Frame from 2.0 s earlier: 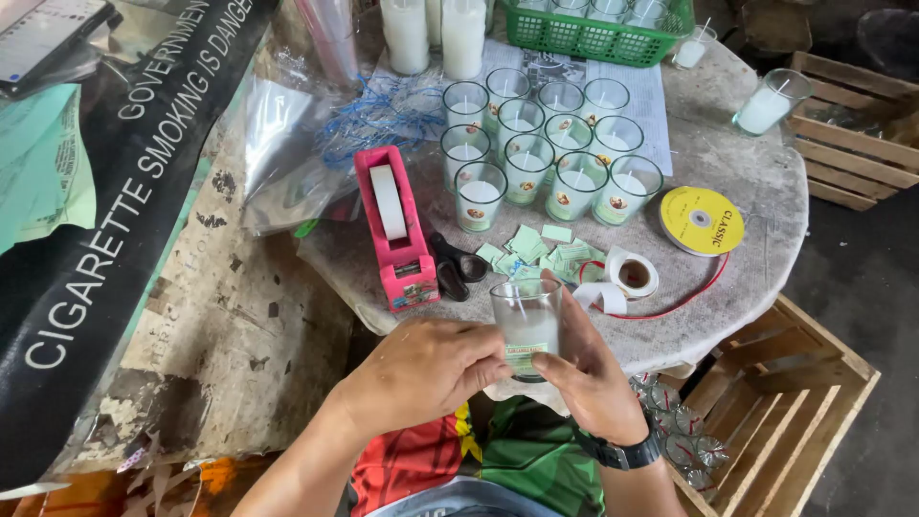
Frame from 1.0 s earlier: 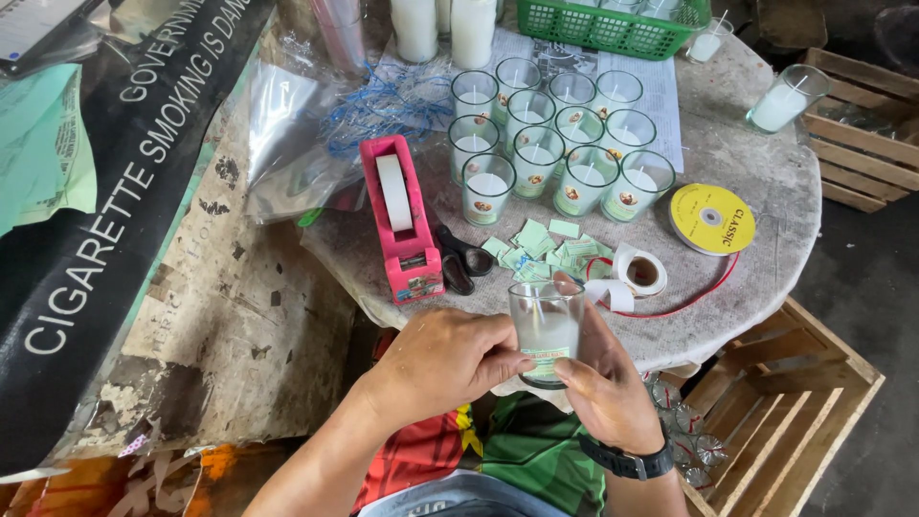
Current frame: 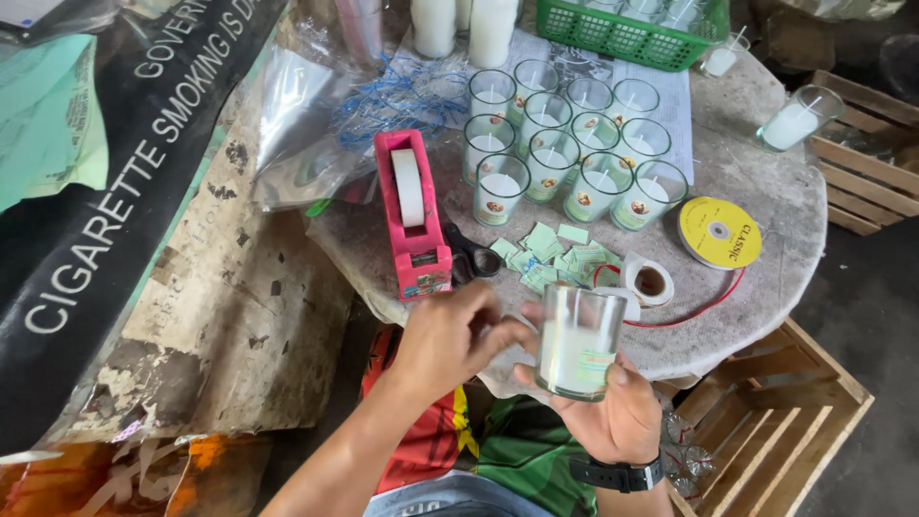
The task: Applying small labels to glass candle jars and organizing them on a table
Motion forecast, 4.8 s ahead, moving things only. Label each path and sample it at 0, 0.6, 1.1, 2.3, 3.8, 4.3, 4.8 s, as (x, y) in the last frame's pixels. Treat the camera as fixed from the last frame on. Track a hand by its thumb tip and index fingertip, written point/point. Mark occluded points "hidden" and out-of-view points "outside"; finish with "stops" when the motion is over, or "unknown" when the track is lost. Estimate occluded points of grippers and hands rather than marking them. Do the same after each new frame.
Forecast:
glass jar with white candle: (579, 342) (530, 320) (490, 292) (545, 383) (556, 357) (560, 353) (549, 313)
small green paper label: (595, 365) (535, 339) (492, 308) (542, 390) (550, 376) (567, 390) hidden
left hand: (528, 329)/(490, 321) (405, 286)/(385, 261) (426, 255)/(430, 257) (563, 358)/(556, 362) (577, 338)/(562, 294) (566, 373)/(575, 296) (550, 348)/(576, 299)
right hand: (610, 365)/(567, 300) (548, 349)/(529, 276) (505, 312)/(492, 258) (560, 364)/(534, 328) (554, 383)/(552, 309) (601, 352)/(571, 312) (663, 307)/(668, 272)

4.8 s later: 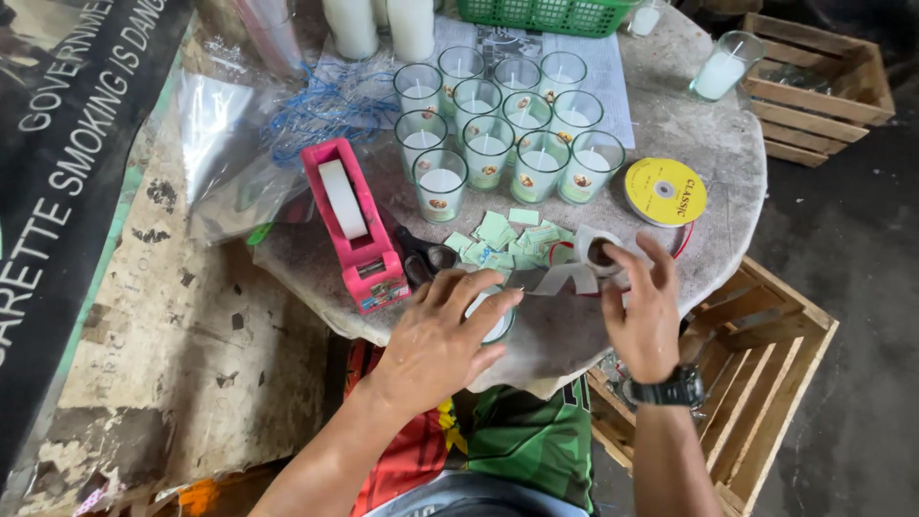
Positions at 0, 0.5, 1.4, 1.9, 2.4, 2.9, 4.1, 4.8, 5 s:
glass jar with white candle: (491, 314) (470, 278) (470, 278) (470, 278) (470, 278) (470, 278) (514, 319) (516, 330) (514, 330)
white roll of stickers: (602, 253) (603, 262) (587, 280) (579, 283) (609, 241) stops
small round picture sticker: hidden hidden (573, 291) hidden hidden hidden (471, 336) (511, 330) (509, 333)
left hand: (502, 347)/(515, 295) (592, 313)/(581, 286) (557, 290)/(554, 288) (574, 299)/(566, 288) (508, 306)/(512, 296) (542, 371)/(533, 314) (456, 337)/(456, 341) (501, 328)/(493, 330) (500, 330)/(490, 334)
right hand: (612, 283)/(611, 248) (606, 294)/(612, 280) (584, 316)/(600, 313) (576, 316)/(588, 314) (606, 264)/(620, 252) (579, 360)/(526, 375) (520, 335)/(509, 282) (550, 324)/(523, 284) (528, 329)/(526, 283)

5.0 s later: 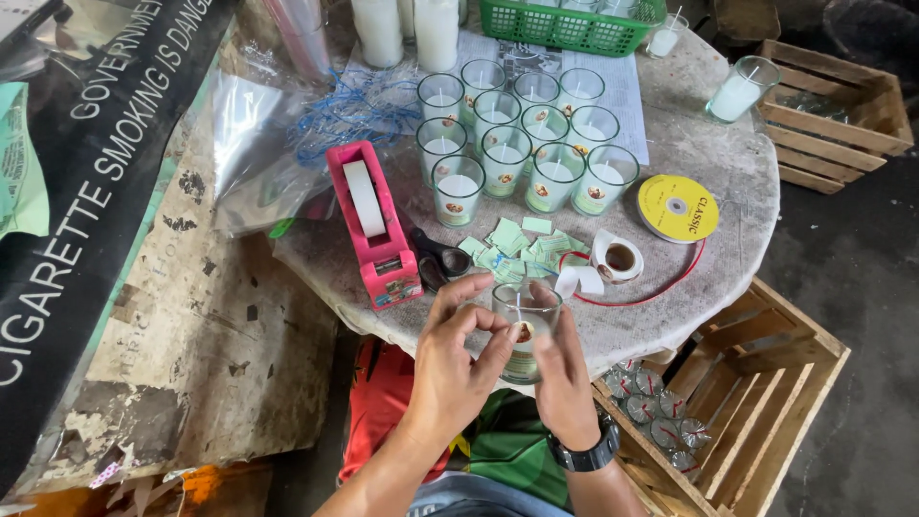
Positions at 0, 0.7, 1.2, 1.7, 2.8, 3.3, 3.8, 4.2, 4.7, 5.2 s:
glass jar with white candle: (526, 330) (536, 324) (677, 137) (644, 147) stops
glass jar with white candle: (740, 89) (740, 89) (740, 89) (740, 89) (590, 274) (557, 287) (561, 287) (561, 287) (546, 294) (542, 311)
small round picture sticker: (521, 332) (529, 349) hidden hidden hidden hidden hidden hidden hidden hidden
small green paper label: hidden hidden hidden hidden hidden hidden hidden (565, 283) (534, 305) (541, 339)
left hand: (512, 328)/(503, 332) (516, 342)/(502, 287) (518, 323)/(519, 295) (522, 332)/(520, 296) (504, 260)/(504, 253) (539, 227)/(540, 224) (549, 233)/(552, 233) (564, 296)/(557, 277) (512, 303)/(518, 300) (523, 330)/(516, 334)
right hand: (539, 330)/(538, 287) (523, 346)/(545, 284) (658, 145)/(698, 99) (726, 100)/(767, 52) (594, 317)/(622, 292) (556, 322)/(571, 297) (628, 286)/(632, 259) (587, 281)/(585, 291) (531, 323)/(561, 270) (531, 326)/(551, 279)

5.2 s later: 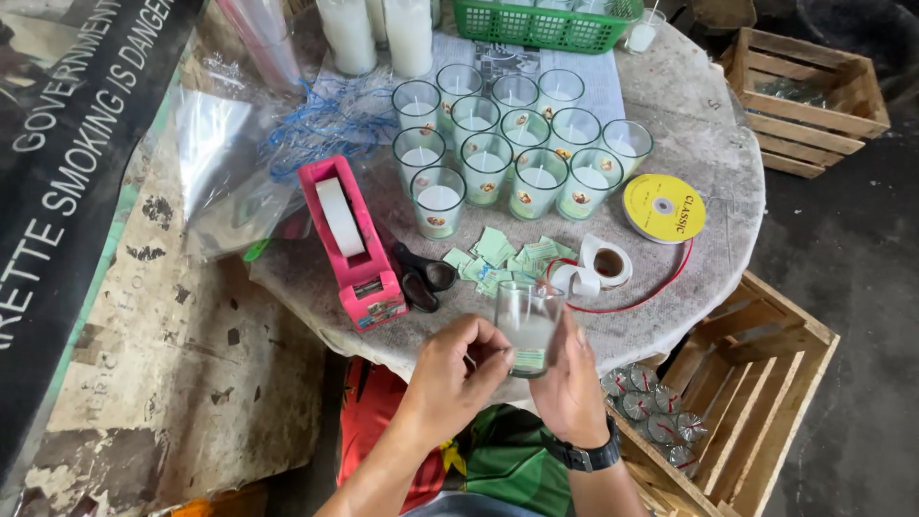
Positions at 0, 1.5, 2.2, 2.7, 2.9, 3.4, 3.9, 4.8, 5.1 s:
glass jar with white candle: (527, 329) (423, 325) (424, 325) (439, 329) (453, 324) (430, 329) (427, 330) (492, 356) (516, 382)
pink tape dispenser: (352, 241) (348, 248) (342, 244) (339, 253) (341, 248) (339, 251) (342, 249) (340, 260) (340, 260)
small green paper label: (527, 359) (421, 350) (422, 346) (440, 353) (454, 348) (429, 352) (428, 354) (499, 393) (537, 414)
left hand: (508, 352)/(501, 356) (342, 273)/(338, 315) (373, 320)/(370, 325) (341, 332)/(338, 334) (364, 326)/(361, 324) (367, 325)/(378, 333) (356, 341)/(346, 348) (476, 390)/(440, 388) (469, 391)/(415, 375)
right hand: (517, 344)/(535, 295) (421, 365)/(434, 287) (423, 361)/(433, 290) (439, 364)/(446, 285) (458, 361)/(464, 288) (437, 363)/(440, 288) (426, 367)/(430, 284) (498, 407)/(500, 294) (547, 424)/(499, 311)

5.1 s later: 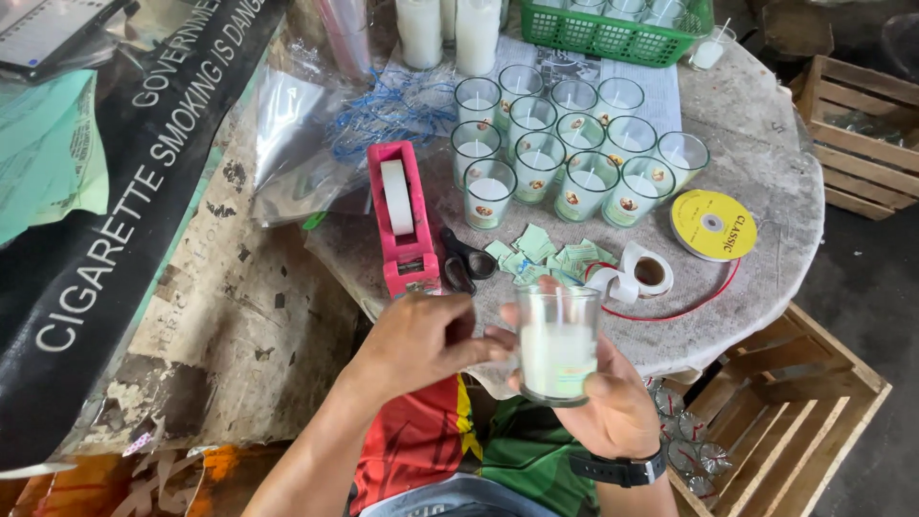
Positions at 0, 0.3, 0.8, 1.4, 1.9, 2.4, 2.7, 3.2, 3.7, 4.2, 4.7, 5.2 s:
glass jar with white candle: (557, 345) (565, 327) (551, 310) (464, 302) (471, 301) (470, 296) (469, 298) (469, 290) (472, 290) (470, 296) (465, 301) (471, 353)
small green paper label: (573, 378) (580, 361) (541, 336) (460, 322) (467, 323) (466, 317) (465, 320) (464, 313) (465, 312) (466, 317) (460, 324) (482, 382)
left hand: (505, 358)/(455, 339) (557, 429)/(525, 309) (569, 449)/(555, 355) (391, 233)/(386, 269) (396, 194)/(375, 209) (412, 215)/(388, 228) (407, 226)/(396, 232) (410, 216)/(406, 225) (423, 263)/(419, 274) (414, 287)/(411, 288) (388, 295)/(375, 308) (458, 405)/(444, 404)
right hand: (584, 383)/(545, 284) (593, 363)/(558, 286) (559, 366)/(580, 283) (460, 333)/(485, 270) (465, 331)/(496, 271) (466, 327)/(494, 267) (466, 327)/(493, 265) (467, 320)/(495, 260) (471, 322)/(481, 263) (466, 329)/(491, 266) (459, 337)/(476, 278) (490, 380)/(484, 307)

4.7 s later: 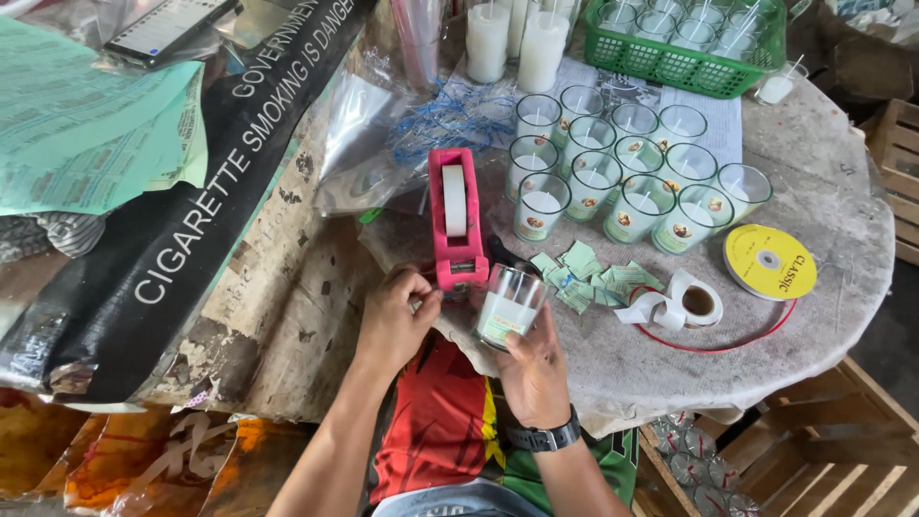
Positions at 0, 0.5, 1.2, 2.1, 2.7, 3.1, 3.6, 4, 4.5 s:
glass jar with white candle: (510, 307) (512, 358) (526, 386) (541, 373) (533, 370) (530, 374) (543, 364) (583, 401) (592, 327)
small green paper label: (503, 329) (520, 388) hidden hidden hidden (528, 397) (546, 397) hidden hidden
left hand: (435, 294)/(422, 304) (504, 402)/(490, 399) (533, 386)/(526, 382) (526, 381)/(533, 372) (546, 393)/(539, 331) (545, 338)/(535, 315) (559, 374)/(546, 304) (582, 441)/(612, 359) (618, 375)/(627, 306)
right hand: (502, 340)/(523, 287) (529, 386)/(529, 316) (544, 379)/(521, 331) (592, 390)/(536, 328) (536, 394)/(541, 320) (525, 401)/(547, 314) (569, 384)/(561, 326) (643, 344)/(620, 335) (688, 329)/(700, 316)

